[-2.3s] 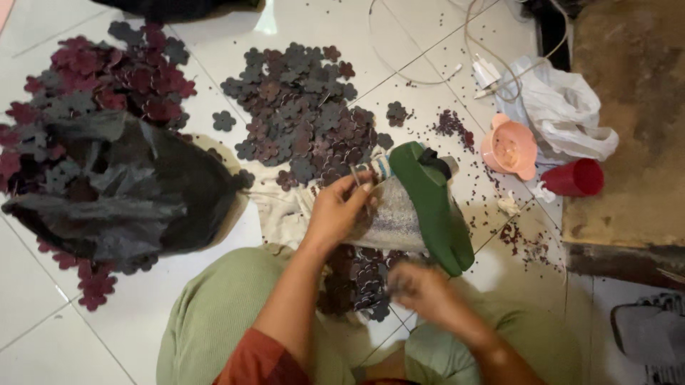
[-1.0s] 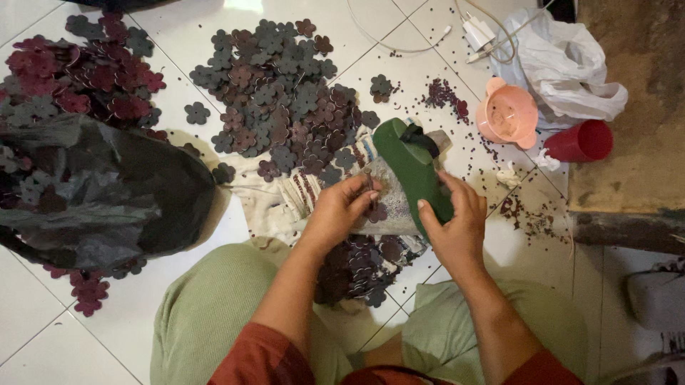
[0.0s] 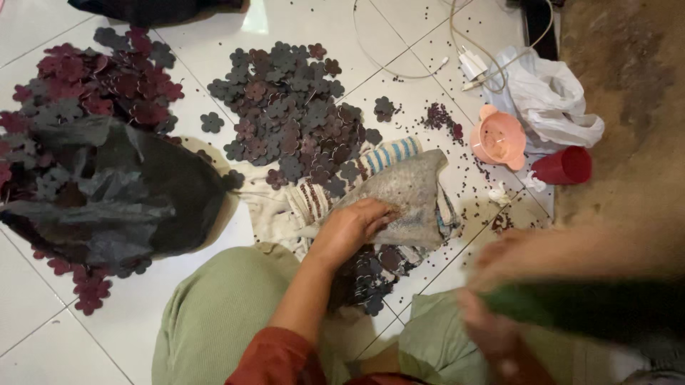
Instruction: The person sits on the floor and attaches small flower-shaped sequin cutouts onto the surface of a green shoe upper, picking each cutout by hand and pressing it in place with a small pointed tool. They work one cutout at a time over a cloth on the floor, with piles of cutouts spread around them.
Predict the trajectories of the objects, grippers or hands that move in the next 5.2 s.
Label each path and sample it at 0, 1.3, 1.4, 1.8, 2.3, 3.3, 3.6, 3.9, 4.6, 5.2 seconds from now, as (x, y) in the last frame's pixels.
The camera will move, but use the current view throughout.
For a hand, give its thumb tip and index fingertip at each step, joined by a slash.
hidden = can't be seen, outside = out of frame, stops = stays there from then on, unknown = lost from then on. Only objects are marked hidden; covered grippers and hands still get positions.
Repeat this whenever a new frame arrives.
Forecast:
green shoe last: (573, 307) (448, 224) (543, 208) (432, 232) (423, 262) (421, 199) (421, 199) (421, 199) (421, 199) (413, 191)
thin metal hole punch: (394, 212) (392, 215) (392, 215) (388, 211) (382, 207) (369, 191) (377, 209) (374, 210) (347, 174) (369, 194)
left hand: (387, 223)/(391, 212) (387, 222)/(390, 211) (388, 222)/(391, 212) (385, 224)/(388, 212) (379, 217)/(377, 207) (361, 206)/(362, 197) (376, 222)/(375, 207) (373, 222)/(372, 210) (348, 174)/(349, 168) (379, 200)/(380, 191)
right hand: (450, 288)/(516, 234) (441, 289)/(475, 234) (485, 299)/(520, 241) (422, 296)/(455, 251) (425, 314)/(457, 253) (397, 253)/(403, 239) (375, 262)/(376, 251) (370, 261)/(368, 253) (393, 238)/(388, 221) (422, 215)/(446, 186)

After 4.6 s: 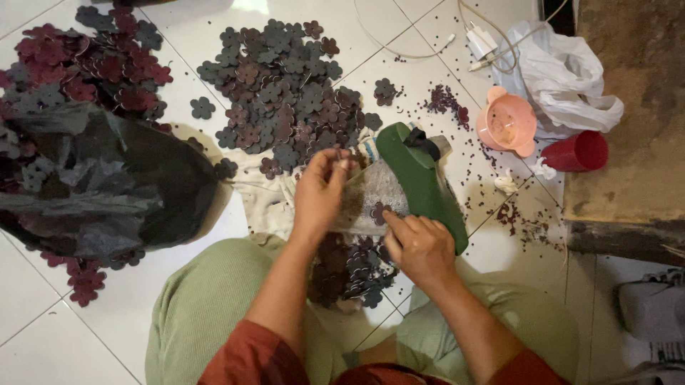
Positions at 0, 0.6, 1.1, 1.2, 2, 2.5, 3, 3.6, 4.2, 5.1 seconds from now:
green shoe last: (422, 186) (414, 180) (412, 173) (412, 173) (430, 225) (638, 354) (478, 215) (450, 237) (435, 240) (422, 183)
thin metal hole punch: (345, 161) (368, 182) (388, 196) (394, 200) (400, 204) (403, 206) (402, 206) (393, 202) (354, 175) (298, 153)
left hand: (346, 162)/(348, 155) (378, 189)/(380, 179) (383, 205)/(386, 195) (390, 208)/(394, 196) (389, 217)/(399, 202) (391, 217)/(398, 204) (392, 217)/(398, 205) (385, 209)/(393, 196) (353, 180)/(355, 174) (315, 146)/(316, 143)
right hand: (393, 228)/(387, 212) (423, 205)/(449, 174) (412, 211)/(446, 174) (405, 219)/(449, 173) (429, 284)/(463, 238) (523, 311)/(574, 257) (466, 294)/(499, 240) (446, 294)/(488, 240) (432, 289)/(470, 234) (372, 272)/(369, 260)

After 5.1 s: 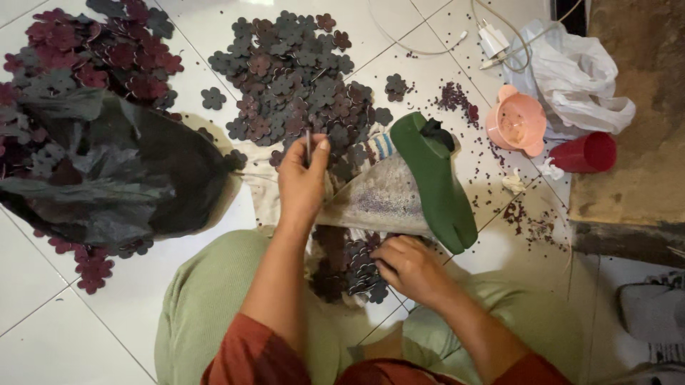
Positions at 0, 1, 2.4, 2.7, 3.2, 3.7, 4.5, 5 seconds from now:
green shoe last: (433, 182) (433, 182) (433, 182) (427, 174) (426, 175) (425, 166) (433, 220) (538, 264)
thin metal hole punch: (308, 147) (370, 204) (364, 161) (381, 179) (385, 185) (402, 199) (406, 204) (408, 208)
dark maroon flower cutout: hidden (392, 242) (385, 213) stops
left hand: (326, 140)/(326, 137) (385, 234)/(371, 220) (376, 172)/(384, 164) (392, 186)/(395, 179) (392, 192)/(393, 190) (397, 207)/(403, 198) (393, 213)/(391, 209) (397, 219)/(402, 209)
right hand: (378, 267)/(376, 255) (397, 239)/(397, 237) (413, 229)/(418, 216) (445, 208)/(450, 195) (447, 204)/(459, 188) (419, 221)/(461, 172) (429, 287)/(467, 230) (452, 298)/(493, 247)

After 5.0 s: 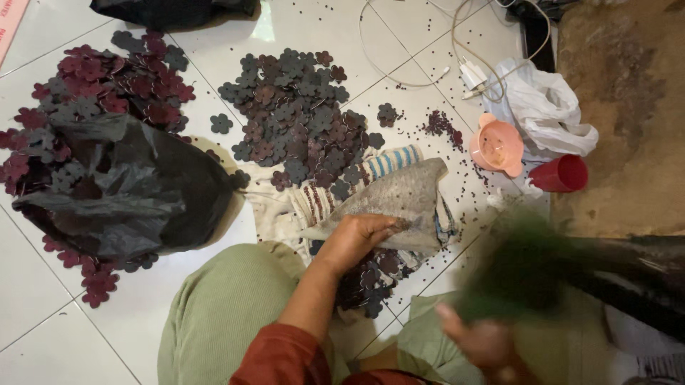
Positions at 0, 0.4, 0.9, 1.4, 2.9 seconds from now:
green shoe last: (519, 273) (561, 227) (447, 237) (423, 266) (421, 211)
thin metal hole punch: (400, 224) (400, 222) (387, 214) (348, 182) (342, 176)
left hand: (390, 234)/(394, 225) (392, 233)/(399, 222) (384, 223)/(389, 214) (357, 193)/(362, 188) (350, 180)/(353, 167)
right hand: (443, 307)/(479, 258) (489, 314)/(521, 256) (442, 305)/(482, 251) (430, 321)/(459, 260) (374, 287)/(381, 279)

